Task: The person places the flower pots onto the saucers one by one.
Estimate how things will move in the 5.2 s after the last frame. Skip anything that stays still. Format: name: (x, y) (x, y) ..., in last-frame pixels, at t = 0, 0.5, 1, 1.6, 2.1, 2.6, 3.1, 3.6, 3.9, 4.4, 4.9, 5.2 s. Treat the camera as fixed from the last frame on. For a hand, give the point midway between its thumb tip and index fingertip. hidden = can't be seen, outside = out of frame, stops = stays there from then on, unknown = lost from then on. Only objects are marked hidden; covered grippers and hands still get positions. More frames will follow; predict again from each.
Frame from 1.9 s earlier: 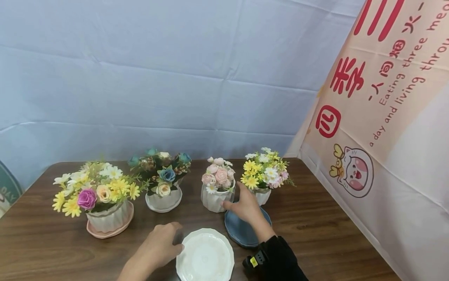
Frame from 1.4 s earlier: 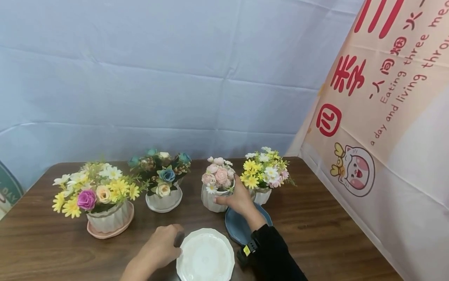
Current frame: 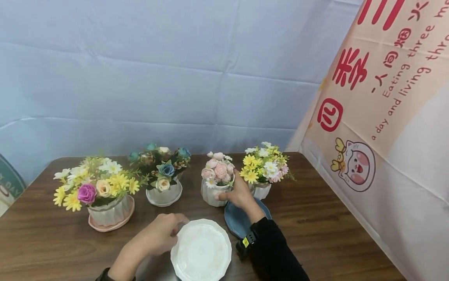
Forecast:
white scalloped saucer: (201, 251) (199, 244) (191, 225) (191, 220) (191, 221) (191, 221) (191, 221) (191, 222) stops
white pot of pink roses: (217, 180) (217, 180) (217, 180) (217, 180) (217, 180) (217, 180) (220, 175) (219, 177) (220, 177) (210, 185) (194, 197) (188, 204)
left hand: (186, 230) (183, 226) (172, 216) stops
right hand: (231, 181) (231, 181) (232, 181) (231, 181) (233, 180) (232, 179) (235, 174) (234, 177) (234, 177) (223, 185) (208, 196) (202, 202)

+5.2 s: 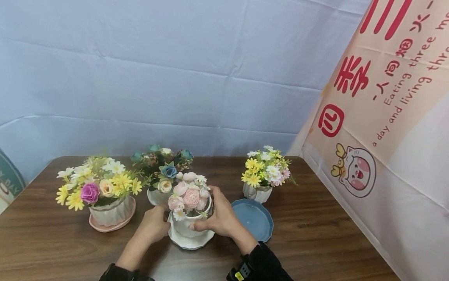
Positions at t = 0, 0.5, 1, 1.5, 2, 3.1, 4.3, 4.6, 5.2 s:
white scalloped saucer: (192, 226) (191, 227) (191, 227) (192, 226) (203, 218) (211, 199) (210, 192) stops
white pot of pink roses: (190, 205) (190, 209) (190, 209) (190, 208) (202, 201) (209, 184) (209, 178) stops
left hand: (173, 218) (172, 217) (172, 217) (173, 217) (185, 210) (198, 192) (199, 191) (201, 199) (194, 215)
right hand: (204, 204) (204, 209) (204, 210) (206, 208) (217, 201) (223, 183) (222, 179) (225, 183) (231, 199)

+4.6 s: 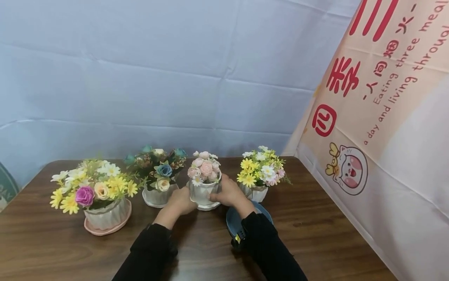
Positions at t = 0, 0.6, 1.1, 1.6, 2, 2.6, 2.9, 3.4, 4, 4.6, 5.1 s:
left hand: (197, 200) (190, 216) (200, 215) (217, 220) (229, 219) (244, 216) (245, 217) (242, 219) (235, 220) stops
right hand: (221, 184) (227, 199) (230, 203) (238, 203) (253, 200) (272, 198) (272, 195) (261, 181) (259, 180) stops

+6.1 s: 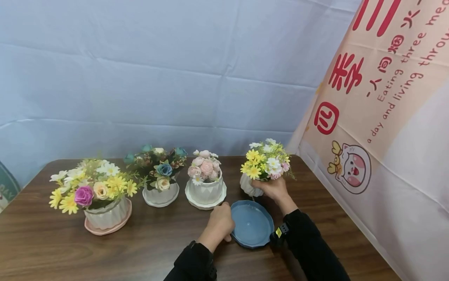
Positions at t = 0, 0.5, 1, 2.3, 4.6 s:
blue saucer: (251, 224) (251, 224) (251, 224) (252, 224) (260, 204)
small white pot of yellow and white daisies: (262, 168) (266, 165) (266, 179) (260, 205) (269, 183)
left hand: (235, 216) (234, 216) (234, 215) (234, 216) (245, 200)
right hand: (263, 174) (265, 172) (265, 185) (260, 215) (267, 194)

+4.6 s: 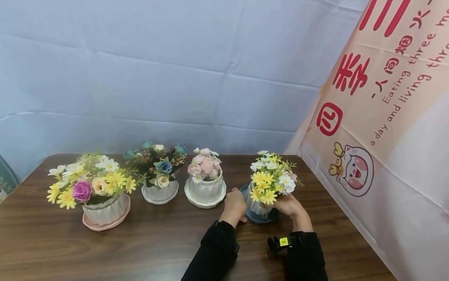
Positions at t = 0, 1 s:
right hand: (267, 195) (272, 186)

